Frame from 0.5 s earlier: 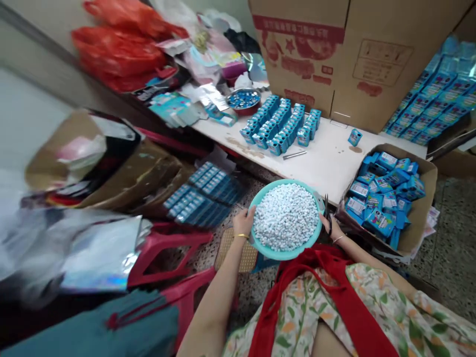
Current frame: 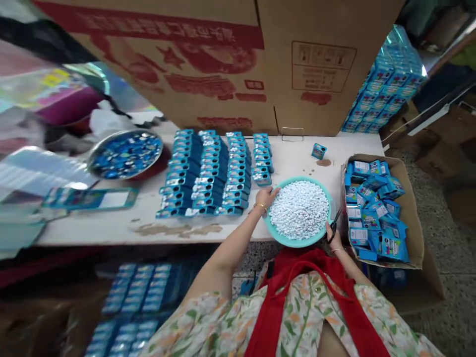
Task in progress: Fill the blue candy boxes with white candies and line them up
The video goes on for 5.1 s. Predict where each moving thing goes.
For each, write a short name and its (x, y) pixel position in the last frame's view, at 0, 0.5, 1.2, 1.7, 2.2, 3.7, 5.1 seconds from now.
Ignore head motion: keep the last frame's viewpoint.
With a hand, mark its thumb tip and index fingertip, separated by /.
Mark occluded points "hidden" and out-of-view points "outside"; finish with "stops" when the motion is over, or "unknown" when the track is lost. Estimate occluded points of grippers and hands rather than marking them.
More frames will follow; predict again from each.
teal basket of white candies: (299, 211) (303, 195) (306, 191) (307, 187) stops
black scissors: (333, 227) (346, 182) (356, 145) stops
narrow metal scoop: (265, 200) (265, 200) hidden hidden (267, 197) (294, 197) (290, 186)
blue candy box: (318, 151) (318, 151) (318, 151) (314, 146) (332, 174) (332, 197) (327, 189)
left hand: (277, 189)/(270, 197) (292, 173)/(286, 179) (290, 175)/(281, 177) (292, 173)/(283, 176) (263, 208)/(262, 201) (293, 200)/(295, 195) (285, 189)/(286, 188)

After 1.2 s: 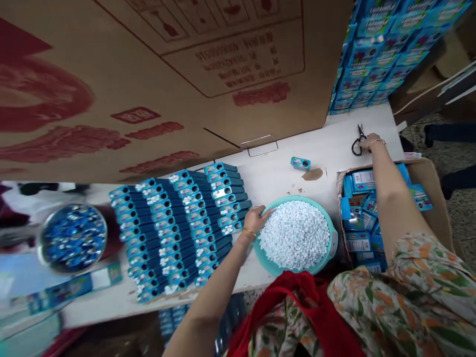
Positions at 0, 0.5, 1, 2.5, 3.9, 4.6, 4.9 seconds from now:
narrow metal scoop: hidden hidden (253, 238) (284, 236) (264, 260) (287, 253) (294, 271)
blue candy box: (300, 164) (295, 160) (320, 242) (328, 263) (319, 253) (325, 248) (312, 251)
left hand: (272, 209)/(261, 217) (274, 206)/(264, 214) (252, 255)/(250, 244) (284, 242)/(285, 232) (257, 274)/(262, 261) (278, 262)/(278, 253) (281, 280)/(285, 270)
right hand: (358, 138)/(367, 142) (299, 170)/(301, 155) (315, 249)/(328, 230) (323, 270)/(332, 243) (317, 262)/(321, 243) (323, 256)/(328, 238) (313, 258)/(312, 242)

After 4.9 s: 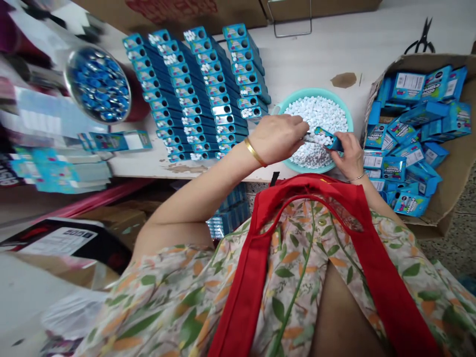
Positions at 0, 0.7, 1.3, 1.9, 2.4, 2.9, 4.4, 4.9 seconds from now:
narrow metal scoop: (313, 138) (299, 141) (309, 138) (301, 127) (300, 143) (314, 139) (254, 119) (282, 159)
blue candy box: (329, 140) (346, 131) (335, 137) (330, 135) (348, 132) (336, 138) (254, 123) (254, 122)
blue candy box: hidden hidden hidden hidden hidden hidden (400, 91) (389, 124)
left hand: (301, 138)/(304, 137) (294, 145)/(297, 143) (297, 142)/(299, 138) (285, 133)/(287, 134) (302, 144)/(303, 139) (301, 142)/(303, 136) (257, 132)/(249, 119) (278, 163)/(279, 162)
right hand: (328, 149)/(330, 134) (340, 143)/(352, 131) (334, 147)/(339, 132) (329, 146)/(334, 133) (341, 143)/(355, 131) (335, 148)/(338, 133) (392, 98)/(407, 85) (419, 117)/(385, 112)

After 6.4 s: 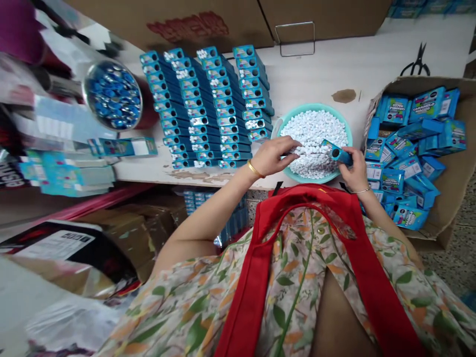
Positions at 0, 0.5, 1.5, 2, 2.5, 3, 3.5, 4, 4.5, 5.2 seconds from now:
narrow metal scoop: (307, 150) (322, 151) (308, 149) (315, 143) (307, 151) (311, 150) (312, 143) (304, 153) (313, 149) (295, 151)
blue candy box: (337, 153) (330, 155) (339, 149) (332, 154) (344, 147) (336, 150) (333, 152) (343, 145) (335, 150) (343, 146)
left hand: (297, 155)/(301, 148) (305, 147)/(309, 151) (295, 156)/(299, 150) (295, 145)/(298, 147) (306, 155)/(309, 151) (299, 154)/(303, 150) (292, 148)/(296, 148) (304, 156)/(306, 152) (301, 153)/(303, 149) (288, 156)/(290, 153)
right hand: (340, 164)/(342, 151) (333, 164)/(332, 152) (341, 162)/(343, 149) (333, 162)/(334, 150) (343, 158)/(351, 147) (339, 163)/(340, 150) (334, 163)/(334, 150) (342, 158)/(350, 146) (337, 162)/(338, 150) (342, 159)/(348, 146)

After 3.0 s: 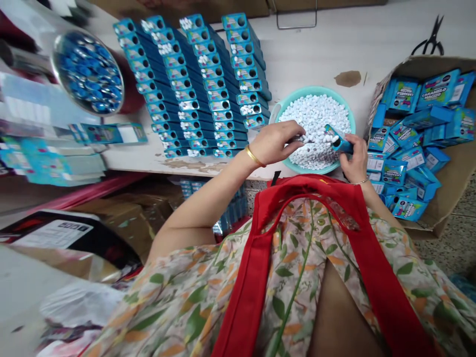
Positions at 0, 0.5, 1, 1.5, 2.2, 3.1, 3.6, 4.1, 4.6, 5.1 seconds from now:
narrow metal scoop: (312, 139) (313, 132) (304, 142) (314, 138) (294, 140) (319, 140) (316, 138) (245, 130) (249, 117) (303, 146)
blue candy box: (338, 140) (335, 142) (345, 134) (337, 140) (346, 135) (334, 140) (331, 150) (250, 135) (253, 126) (253, 128)
blue candy box: hidden hidden hidden hidden hidden hidden hidden (401, 128) (385, 135) (364, 145)
left hand: (299, 144)/(303, 139) (292, 137)/(296, 137) (304, 146)/(306, 142) (302, 143)/(304, 138) (287, 145)/(289, 142) (306, 140)/(309, 140) (306, 156)/(308, 131) (252, 145)/(245, 139) (255, 133)/(247, 121) (301, 150)/(304, 147)
right hand: (341, 153)/(342, 140) (335, 153)/(336, 140) (344, 148)/(353, 136) (339, 152)/(340, 140) (344, 149)/(351, 136) (337, 152)/(338, 139) (324, 158)/(324, 144) (385, 130)/(401, 125) unknown

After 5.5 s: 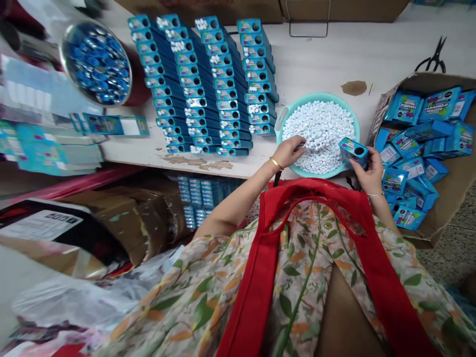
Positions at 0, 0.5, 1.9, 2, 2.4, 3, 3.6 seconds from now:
narrow metal scoop: (309, 146) (323, 145) (321, 143) (324, 143) (308, 134) (307, 146) (330, 146)
blue candy box: (354, 152) (337, 146) (340, 143) (336, 144) (339, 143) (352, 140) (335, 145)
left hand: (304, 150)/(306, 145) (310, 147)/(312, 144) (309, 148)/(311, 143) (313, 147)/(315, 144) (294, 141)/(296, 141) (304, 151)/(305, 146) (313, 141)/(316, 145)
right hand: (349, 161)/(361, 149) (340, 157)/(339, 144) (343, 156)/(343, 141) (340, 156)/(339, 141) (341, 154)/(342, 141) (348, 151)/(357, 138) (337, 156)/(337, 142)

